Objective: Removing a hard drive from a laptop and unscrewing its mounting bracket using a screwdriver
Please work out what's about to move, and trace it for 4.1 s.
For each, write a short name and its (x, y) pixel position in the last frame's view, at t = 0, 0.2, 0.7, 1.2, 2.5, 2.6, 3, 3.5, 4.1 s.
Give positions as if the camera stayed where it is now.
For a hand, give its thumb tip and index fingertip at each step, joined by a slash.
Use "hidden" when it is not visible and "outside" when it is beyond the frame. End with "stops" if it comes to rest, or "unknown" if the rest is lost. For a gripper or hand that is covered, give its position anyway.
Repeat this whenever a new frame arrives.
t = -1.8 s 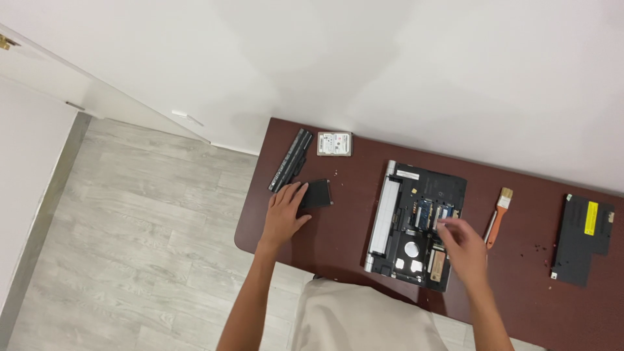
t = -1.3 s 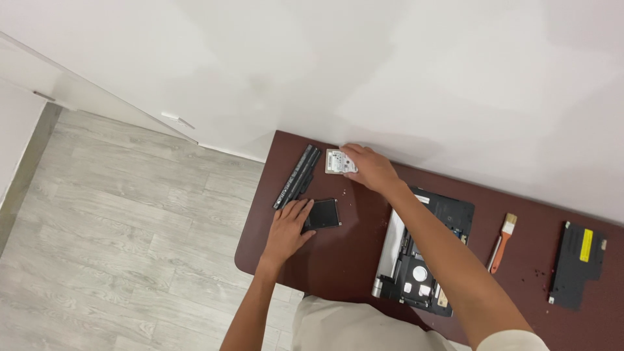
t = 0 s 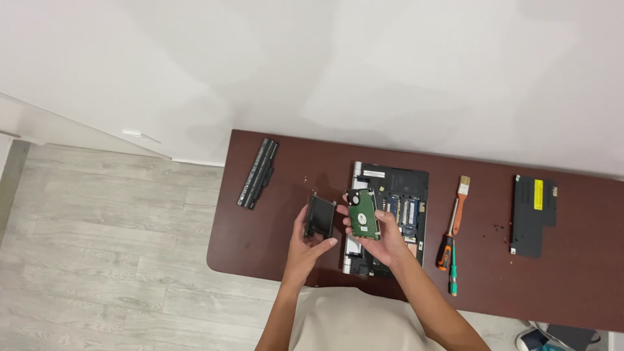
hard drive with green circuit board: (363, 214) (359, 216) (369, 206) (362, 207) (365, 198) (365, 199) (357, 200) (348, 206) (329, 225)
black hard drive mounting bracket: (320, 216) (320, 217) (312, 212) (313, 207) (317, 197) (317, 196) (318, 198) (318, 197) (330, 205)
left hand: (334, 240)/(305, 206) (332, 230)/(309, 211) (323, 224)/(316, 205) (316, 205)/(315, 192) (314, 196)/(317, 185) (316, 195)/(319, 184) (318, 196)/(322, 187) (315, 197)/(319, 186) (295, 214)/(312, 199)
right hand: (376, 209)/(348, 202) (374, 209)/(347, 206) (388, 198)/(359, 194) (382, 195)/(352, 201) (391, 189)/(363, 192) (389, 190)/(361, 194) (382, 194)/(357, 194) (375, 201)/(353, 199) (334, 248)/(360, 228)

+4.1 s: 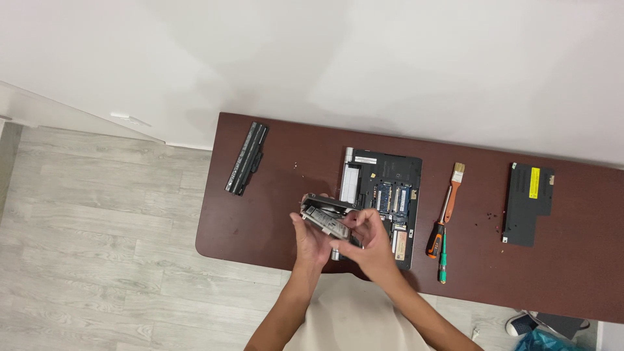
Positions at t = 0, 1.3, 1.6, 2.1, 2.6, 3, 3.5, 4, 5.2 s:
hard drive with green circuit board: (327, 223) (335, 228) (334, 227) (336, 227) (336, 224) (328, 240) (326, 226) (351, 216) (374, 244)
black hard drive mounting bracket: (328, 205) (308, 228) (308, 226) (311, 227) (313, 225) (320, 227) (324, 221) (349, 218) (373, 247)
left hand: (292, 212)/(308, 196) (259, 193)/(295, 216) (260, 193)/(296, 215) (272, 193)/(298, 217) (287, 198)/(297, 215) (288, 199)/(306, 216) (303, 198)/(313, 215) (305, 208)/(326, 193) (370, 235)/(367, 226)
right hand: (331, 245)/(357, 225) (331, 261)/(357, 211) (330, 258)/(352, 204) (335, 255)/(358, 202) (336, 256)/(358, 204) (336, 251)/(352, 203) (350, 232)/(347, 218) (374, 217)/(373, 216) (395, 240)/(388, 226)

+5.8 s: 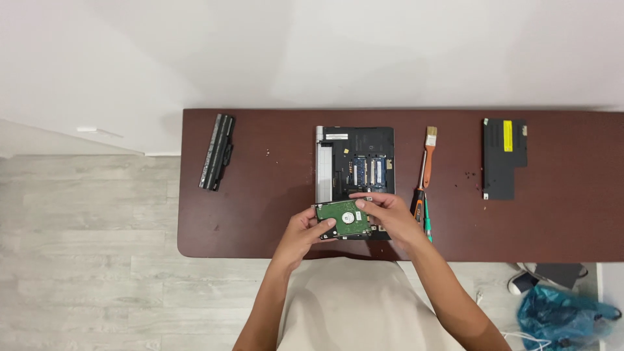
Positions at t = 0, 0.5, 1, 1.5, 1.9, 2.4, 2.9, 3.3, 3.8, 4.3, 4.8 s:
hard drive with green circuit board: (343, 218) (322, 223) (308, 217) (347, 221) (357, 229) (360, 222) (350, 217) (347, 218) (321, 212) (290, 208) (265, 206)
black hard drive mounting bracket: (342, 221) (322, 226) (308, 219) (347, 223) (357, 231) (360, 224) (350, 219) (346, 220) (321, 213) (290, 209) (266, 206)
orange and black screwdriver: (419, 188) (419, 188) (419, 188) (419, 188) (419, 188) (419, 188) (419, 188) (419, 188) (419, 188) (421, 188) (320, 186)
left hand: (338, 219)/(337, 209) (313, 224)/(314, 217) (301, 219)/(299, 215) (351, 233)/(343, 216) (353, 231)/(349, 229) (354, 225)/(350, 223) (353, 211)/(349, 205) (349, 211)/(341, 202) (326, 206)/(323, 203) (294, 201)/(293, 198) (267, 198)/(266, 198)
right hand: (352, 204)/(349, 196) (346, 224)/(345, 214) (373, 242)/(367, 238) (366, 238)/(363, 230) (369, 242)/(366, 237) (372, 235)/(370, 228) (363, 231)/(364, 217) (358, 219)/(360, 213) (415, 198)/(422, 196) (413, 200)/(428, 189) (326, 197)/(320, 183)

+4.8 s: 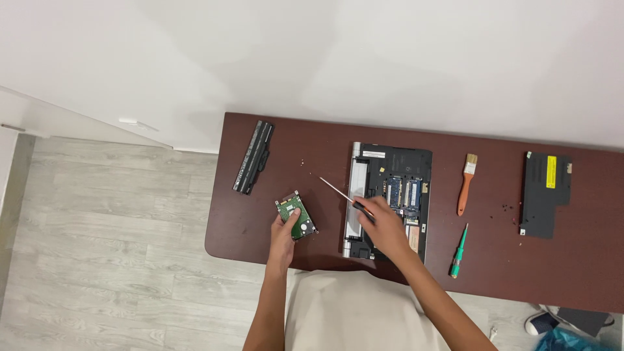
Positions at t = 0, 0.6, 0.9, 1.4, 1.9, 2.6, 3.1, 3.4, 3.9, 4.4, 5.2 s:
hard drive with green circuit board: (296, 216) (293, 215) (295, 210) (318, 203) (318, 200) (359, 202) (359, 213) (357, 231) (353, 233) (351, 235) (386, 237)
black hard drive mounting bracket: (297, 216) (294, 215) (296, 210) (319, 203) (319, 200) (359, 202) (363, 215) (363, 234) (359, 236) (357, 236) (386, 238)
orange and black screwdriver: (354, 203) (341, 194) (352, 207) (369, 224) (370, 226) (406, 242) (433, 248) (454, 254) (455, 254) (455, 255) (431, 229)
left hand: (300, 208)/(298, 208) (296, 206)/(295, 206) (300, 202)/(272, 184) (313, 200)/(322, 199) (318, 202)/(322, 200) (371, 209)/(372, 205) (367, 212)/(350, 174) (364, 223)/(366, 217) (359, 222)/(360, 216) (356, 222)/(360, 212) (386, 235)/(390, 201)
right hand: (359, 215)/(354, 200) (344, 201)/(341, 190) (360, 218)/(354, 202) (378, 234)/(373, 219) (378, 236)/(373, 220) (413, 255)/(408, 243) (437, 263)/(438, 247) (460, 268)/(461, 251) (463, 271)/(463, 254) (461, 270)/(463, 254) (425, 245)/(424, 232)

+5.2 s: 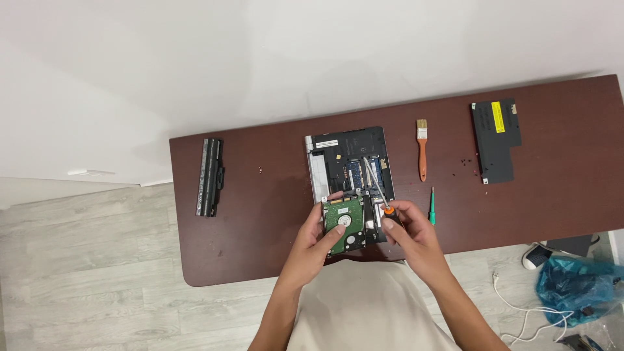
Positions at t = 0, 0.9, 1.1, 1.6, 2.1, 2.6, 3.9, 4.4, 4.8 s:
hard drive with green circuit board: (343, 226) (355, 233) (357, 231) (351, 226) (352, 222) (337, 233) (340, 229) (344, 230) (343, 234)
black hard drive mounting bracket: (344, 227) (351, 233) (354, 231) (349, 227) (350, 224) (335, 233) (328, 231) (327, 229) (334, 217)
orange and black screwdriver: (387, 207) (375, 201) (370, 202) (357, 202) (356, 202) (388, 199) (374, 199) stops
left hand: (343, 225)/(340, 190) (363, 244)/(353, 195) (368, 246)/(354, 196) (350, 234)/(347, 205) (348, 234)/(348, 207) (324, 217)/(330, 202) (329, 214)/(332, 199) (325, 212)/(330, 201) (320, 213)/(324, 201)
right hand: (387, 222)/(384, 210) (371, 219)/(375, 204) (369, 218)/(372, 204) (358, 220)/(363, 213) (360, 220)/(363, 210) (396, 210)/(393, 200) (342, 255)/(333, 199) (346, 259)/(343, 204) (349, 232)/(344, 217)

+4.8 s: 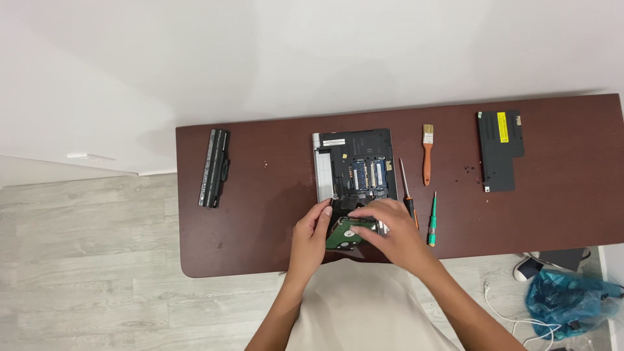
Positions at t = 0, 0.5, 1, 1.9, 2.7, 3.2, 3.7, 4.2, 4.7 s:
hard drive with green circuit board: (349, 233) (352, 234) (367, 221) (376, 217) (366, 213) (364, 209) (364, 208) (363, 214) (364, 218)
black hard drive mounting bracket: (340, 215) (342, 216) (345, 236) (333, 221) (344, 218) (351, 216) (353, 215) (354, 218) (355, 223)
left hand: (327, 211)/(331, 199) (329, 210)/(334, 202) (345, 217)/(362, 204) (316, 212)/(335, 188) (363, 237)/(339, 190) (362, 231)/(348, 190) (362, 230)/(350, 191) (364, 235)/(353, 191) (363, 244)/(350, 195)
right hand: (355, 232)/(351, 216) (361, 224)/(359, 214) (381, 209)/(381, 197) (396, 201)/(394, 190) (385, 204)/(384, 193) (376, 204)/(379, 193) (372, 206)/(373, 196) (371, 210)/(369, 203) (369, 213)/(367, 207)

